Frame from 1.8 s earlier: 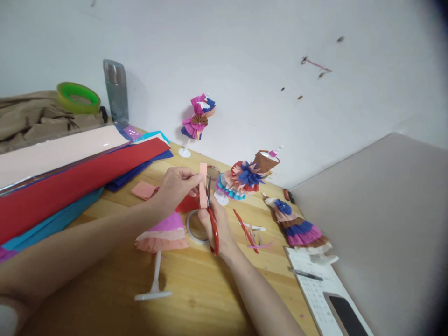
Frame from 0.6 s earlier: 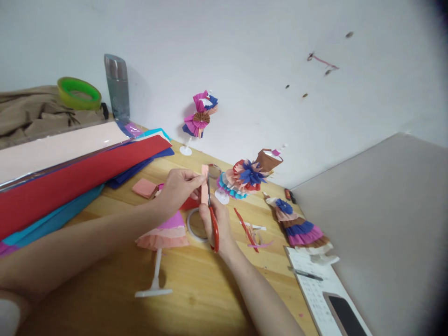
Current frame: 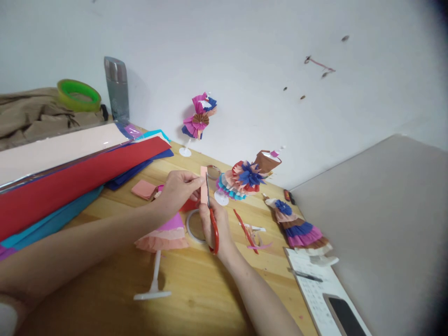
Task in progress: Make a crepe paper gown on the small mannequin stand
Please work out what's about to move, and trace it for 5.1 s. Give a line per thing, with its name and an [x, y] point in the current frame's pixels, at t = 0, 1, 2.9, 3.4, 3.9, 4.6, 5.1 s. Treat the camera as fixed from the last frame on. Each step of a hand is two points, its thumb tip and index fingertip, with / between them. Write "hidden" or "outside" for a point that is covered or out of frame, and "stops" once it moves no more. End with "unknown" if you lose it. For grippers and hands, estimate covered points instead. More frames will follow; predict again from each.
red and yellow handled scissors: [211, 213] [213, 212] [217, 211] [232, 202] [226, 203] [236, 201] [238, 201]
peach crepe paper strip: [204, 185] [205, 186] [208, 189] [205, 185] [210, 180] [219, 210] [219, 208]
left hand: [204, 181]/[205, 190] [209, 183]/[207, 194] [208, 190]/[208, 199] [209, 175]/[204, 190] [210, 178]/[206, 191] [213, 207]/[218, 210] [208, 198]/[224, 204]
right hand: [199, 202]/[195, 208] [201, 202]/[193, 203] [208, 197]/[203, 212] [209, 199]/[220, 193] [219, 192]/[215, 196] [221, 196]/[223, 187] [220, 203]/[225, 187]

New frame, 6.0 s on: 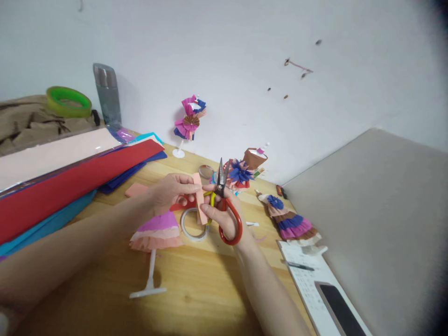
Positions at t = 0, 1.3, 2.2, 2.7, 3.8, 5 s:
red and yellow handled scissors: [221, 201] [203, 208] stops
peach crepe paper strip: [200, 198] [192, 182] stops
left hand: [205, 189]/[198, 199] [193, 173]/[191, 177] [193, 173]/[194, 177] [196, 182]/[195, 177] stops
right hand: [199, 207]/[203, 190] [195, 207]/[186, 199] [189, 207]/[186, 202] [191, 206]/[192, 207] [189, 206]/[194, 211] [192, 203]/[193, 211]

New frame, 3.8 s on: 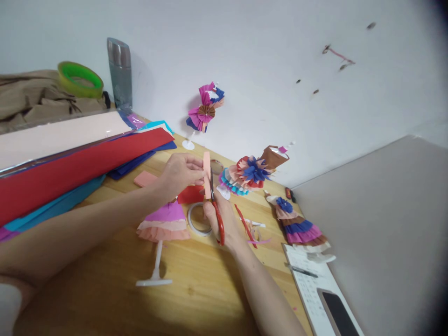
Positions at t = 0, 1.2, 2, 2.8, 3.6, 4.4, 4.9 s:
red and yellow handled scissors: [215, 203] [215, 205] [216, 205] [218, 205] [218, 205] [218, 205] [224, 200]
peach crepe paper strip: [207, 175] [207, 175] [209, 178] [210, 178] [212, 181] [212, 182] [207, 185]
left hand: [209, 174]/[207, 168] [207, 173]/[207, 169] [208, 178]/[211, 173] [209, 183]/[213, 176] [212, 187]/[215, 182] [210, 187]/[215, 183] [206, 186]/[213, 180]
right hand: [201, 200]/[204, 206] [203, 198]/[203, 205] [207, 199]/[198, 201] [206, 197]/[201, 202] [208, 195]/[205, 207] [211, 193]/[203, 205] [214, 194]/[209, 199]

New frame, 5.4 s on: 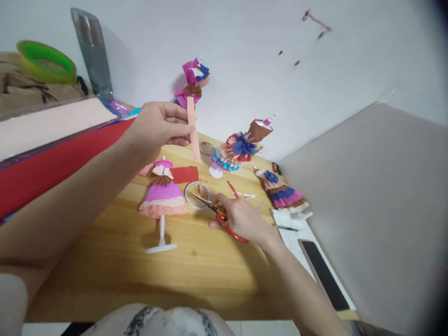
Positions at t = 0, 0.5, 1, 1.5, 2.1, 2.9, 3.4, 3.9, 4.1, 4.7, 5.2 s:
red and yellow handled scissors: [218, 213] [218, 236] [211, 236] stops
peach crepe paper strip: [193, 129] [207, 151] [208, 149] [207, 146] [207, 148] [210, 154] [211, 157] [211, 156] [211, 156] [211, 157] [213, 160]
thin peach paper offcut: [200, 189] [200, 189] [200, 189] [200, 189] [202, 193] [198, 205] [195, 207] [242, 196] [241, 196] hidden hidden
left hand: [195, 131]/[194, 123] [208, 151]/[208, 146] [210, 151]/[210, 147] [208, 148]/[210, 143] [209, 150]/[209, 144] [212, 153]/[213, 150] [212, 155]/[215, 152] [213, 155]/[214, 152] [215, 157]/[215, 152] [214, 158]/[215, 153] [215, 159]/[217, 155]
right hand: [211, 222]/[213, 206] [219, 248]/[211, 224] [203, 226]/[206, 225] [208, 211]/[205, 215] [210, 202]/[209, 206] [204, 214]/[204, 216] [199, 208]/[198, 212] [245, 192]/[243, 196] [244, 196]/[242, 194] [245, 192]/[242, 186] [195, 203]/[196, 210]

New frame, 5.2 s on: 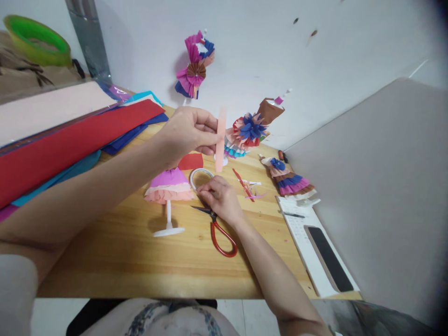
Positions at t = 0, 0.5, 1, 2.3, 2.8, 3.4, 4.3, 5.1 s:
peach crepe paper strip: [221, 140] [220, 143] [217, 143] [199, 185] [197, 185] [217, 163] [245, 143] [287, 80]
white tape roll: [202, 181] [202, 181] [214, 179] [206, 179] [201, 181] stops
thin peach paper offcut: [198, 190] hidden hidden [214, 193] [250, 185] [238, 189] stops
left hand: [223, 139]/[225, 134] [221, 142]/[222, 137] [221, 143]/[219, 137] [203, 188]/[203, 186] [199, 183]/[199, 182] [225, 164]/[220, 161] [258, 145]/[243, 153] [275, 72]/[269, 79]
right hand: [201, 189]/[202, 195] [212, 189]/[211, 182] [220, 183]/[219, 188] [217, 182]/[217, 188] [248, 175]/[248, 179] [258, 176]/[254, 177] [265, 126]/[261, 124] [309, 80]/[307, 81]

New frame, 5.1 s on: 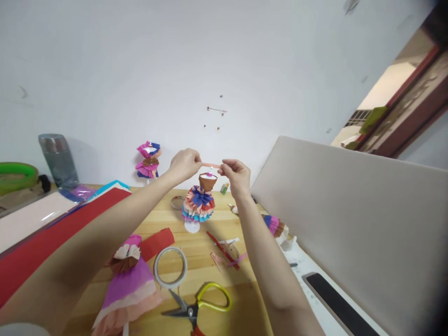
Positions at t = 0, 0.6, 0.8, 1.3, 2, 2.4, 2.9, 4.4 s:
peach crepe paper strip: [211, 165] [212, 173] [212, 174] [214, 175] [213, 167] [190, 171] [125, 189] [121, 202]
small mannequin in magenta and peach gown: [129, 290] [129, 290] [129, 290] [129, 290] [129, 290] [129, 290] [129, 290] [88, 302]
left hand: [200, 163]/[200, 166] [204, 171]/[203, 175] [205, 173]/[205, 176] [206, 175]/[208, 178] [208, 167]/[205, 170] [188, 172]/[182, 177] [119, 177]/[117, 180] [110, 186]/[115, 191]
right hand: [222, 164]/[223, 162] [220, 176]/[217, 175] [218, 179]/[214, 175] [218, 181]/[215, 175] [222, 171]/[221, 168] [195, 196]/[193, 188] [125, 234]/[132, 231] [101, 216]/[127, 214]

